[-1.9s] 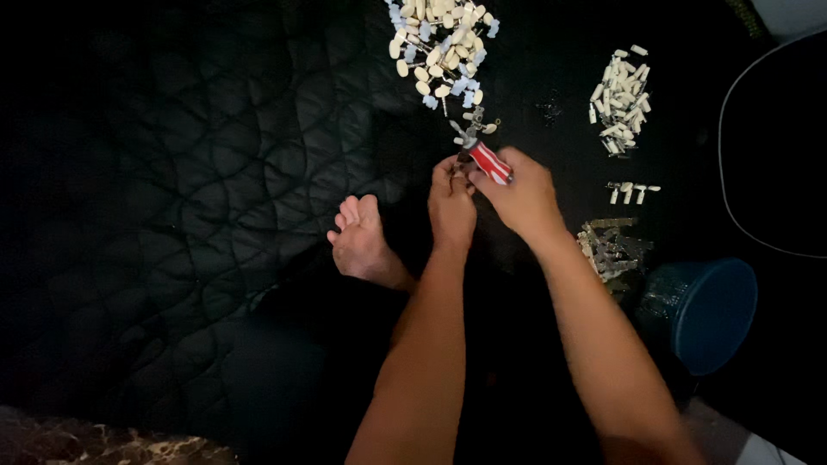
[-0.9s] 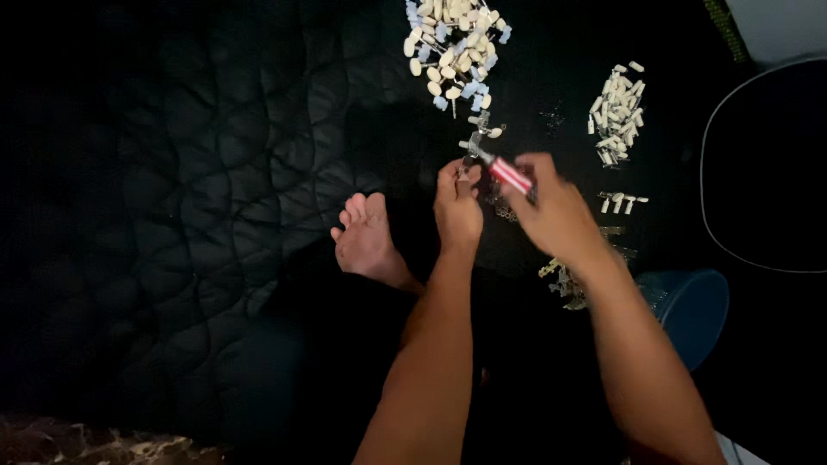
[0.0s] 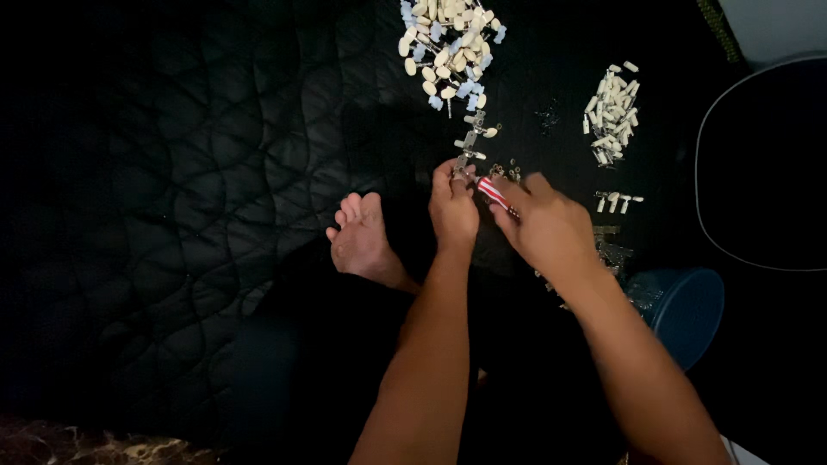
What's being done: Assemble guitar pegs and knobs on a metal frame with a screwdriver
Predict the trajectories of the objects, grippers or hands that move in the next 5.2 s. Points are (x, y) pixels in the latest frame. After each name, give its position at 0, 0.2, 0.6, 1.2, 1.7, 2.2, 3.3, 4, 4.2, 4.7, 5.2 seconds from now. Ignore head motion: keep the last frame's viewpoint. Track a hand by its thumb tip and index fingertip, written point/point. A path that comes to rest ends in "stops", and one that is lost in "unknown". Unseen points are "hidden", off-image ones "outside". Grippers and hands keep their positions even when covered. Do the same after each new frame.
stars-and-stripes screwdriver: (499, 196) (506, 171) (499, 166) (506, 170) (509, 162) (515, 163) (553, 170) (476, 160) (472, 162) (499, 163) (493, 167)
right hand: (497, 202)/(499, 181) (507, 183)/(510, 156) (500, 169)/(516, 139) (505, 168)/(518, 144) (501, 167)/(509, 145) (514, 169)/(526, 150) (548, 155)/(562, 146) (462, 169)/(466, 158) (466, 169)/(466, 163) (485, 171)/(489, 163) (474, 166)/(482, 159)

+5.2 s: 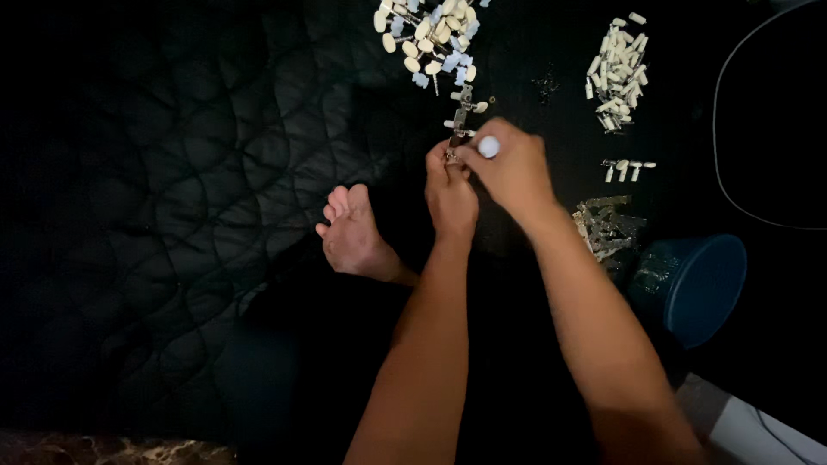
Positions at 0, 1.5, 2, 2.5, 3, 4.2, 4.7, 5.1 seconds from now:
stars-and-stripes screwdriver: (487, 147) (580, 168) (551, 165) stops
metal tuner frame with pegs: (460, 121) (461, 123) (452, 147) (457, 137) (450, 140) (448, 147) (453, 126) (453, 120)
tuning peg with cream knob: hidden hidden hidden hidden hidden hidden (485, 102) (464, 154)
right hand: (465, 149)/(474, 140) (594, 125)/(596, 133) (452, 86)/(427, 65) (449, 92)/(435, 72) (459, 94)/(453, 99) (430, 93)/(436, 62) (486, 89)/(481, 90) (467, 161)/(470, 142)

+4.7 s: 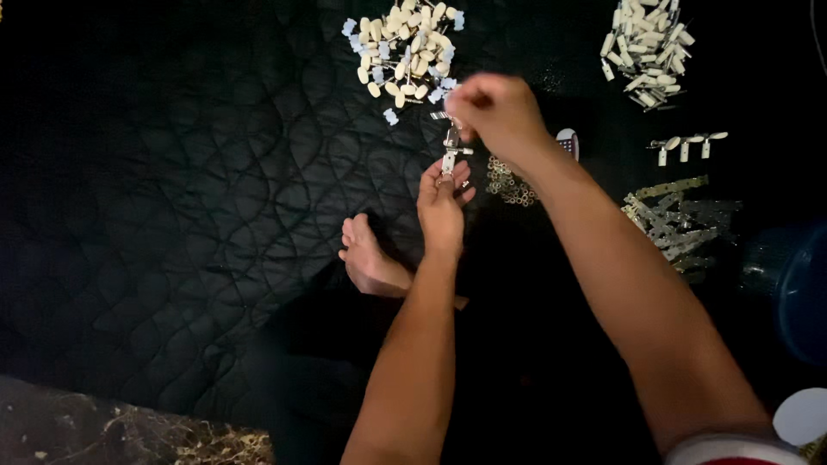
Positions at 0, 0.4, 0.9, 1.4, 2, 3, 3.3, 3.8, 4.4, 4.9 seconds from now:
tuning peg with cream knob: (452, 120) (464, 169) (460, 170) stops
right hand: (449, 109)/(447, 110) (465, 175)/(471, 156) (468, 173)/(463, 163) (471, 174)/(464, 164) (466, 174)/(457, 168) (467, 177)/(457, 172) (465, 179)/(461, 176) (467, 178)/(456, 174) (485, 167)/(481, 153) (468, 190)/(472, 185)

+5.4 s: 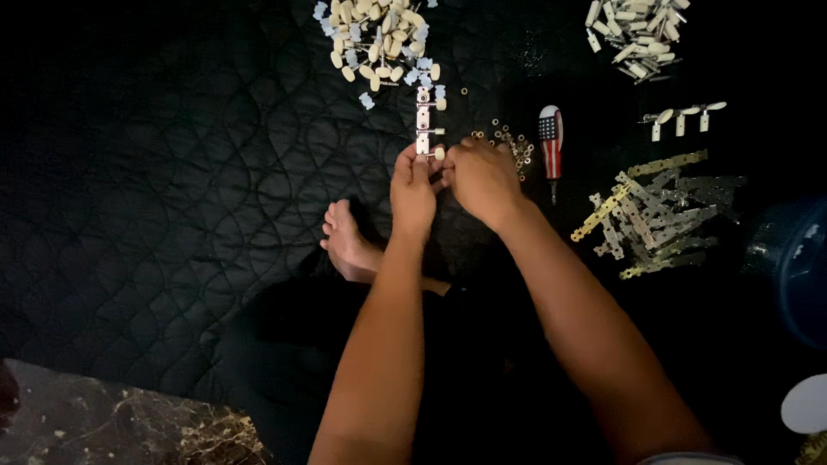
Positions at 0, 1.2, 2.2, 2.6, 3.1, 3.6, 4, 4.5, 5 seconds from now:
metal tuner frame with pegs: (423, 123) (425, 118) (417, 159) (420, 154) (419, 154) (419, 156) (426, 146) (444, 137) (449, 129)
tuning peg with cream knob: (438, 154) hidden (424, 171) (424, 167) (425, 166) (425, 169) (424, 164) (432, 163) (432, 159)
right hand: (444, 172)/(450, 172) (421, 143)/(430, 146) (420, 145)/(422, 147) (424, 148)/(426, 152) (425, 144)/(429, 153) (422, 149)/(427, 148) (430, 138)/(431, 143) (467, 101)/(449, 103) (433, 156)/(427, 167)

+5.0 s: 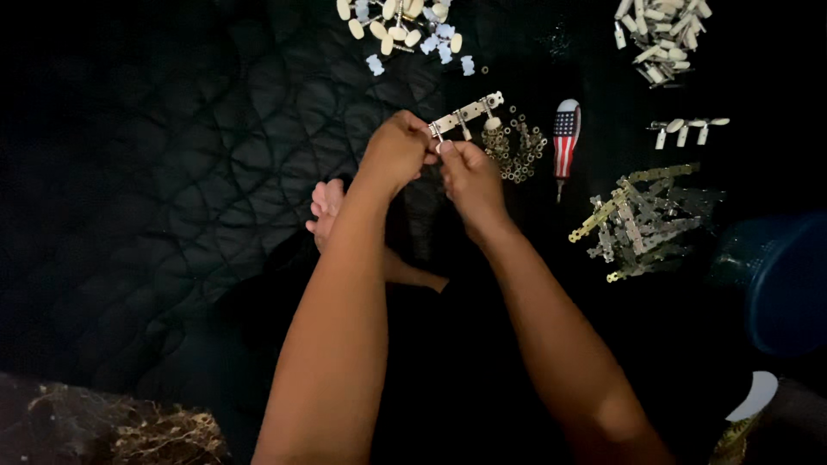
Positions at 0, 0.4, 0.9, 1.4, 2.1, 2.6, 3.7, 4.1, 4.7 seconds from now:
metal tuner frame with pegs: (465, 114) (464, 114) (465, 119) (468, 114) (468, 109) (451, 125) (472, 111) stops
tuning peg with cream knob: (442, 145) (440, 145) (437, 147) (439, 144) (437, 146) (387, 34) hidden hidden hidden
tuning peg with cream knob: hidden hidden hidden hidden hidden hidden outside outside (446, 148)
left hand: (427, 134)/(430, 133) (427, 135)/(430, 137) (426, 138)/(430, 140) (429, 138)/(432, 138) (426, 140)/(435, 139) (435, 151)/(435, 143) (431, 139)/(440, 138) (424, 133)/(439, 134) (431, 139)/(441, 138)
right hand: (444, 142)/(434, 153) (445, 141)/(436, 154) (440, 144)/(436, 158) (439, 145)/(431, 155) (443, 142)/(439, 152) (406, 28)/(393, 19) outside outside (458, 143)/(457, 136)

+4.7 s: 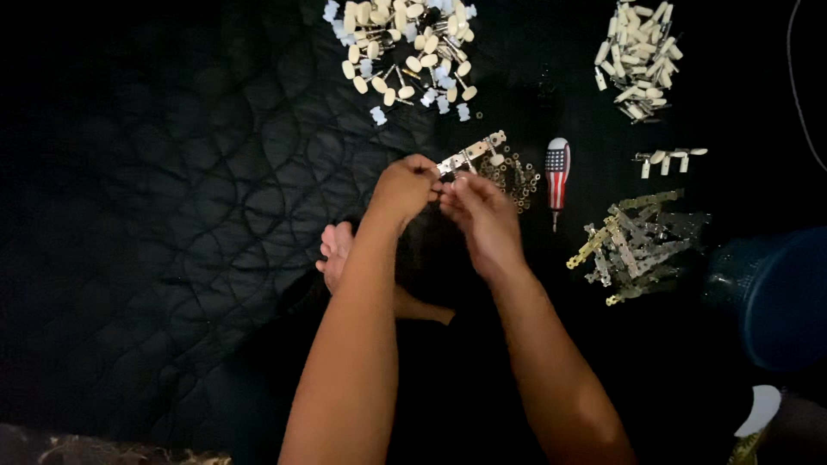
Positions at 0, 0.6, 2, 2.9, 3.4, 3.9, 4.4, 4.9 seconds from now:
right hand: (460, 182)/(459, 174) (453, 181)/(450, 178) (448, 178)/(450, 179) (451, 179)/(448, 178) (450, 183)/(451, 179) (454, 186)/(455, 173) (443, 191)/(448, 173) (452, 187)/(446, 172)

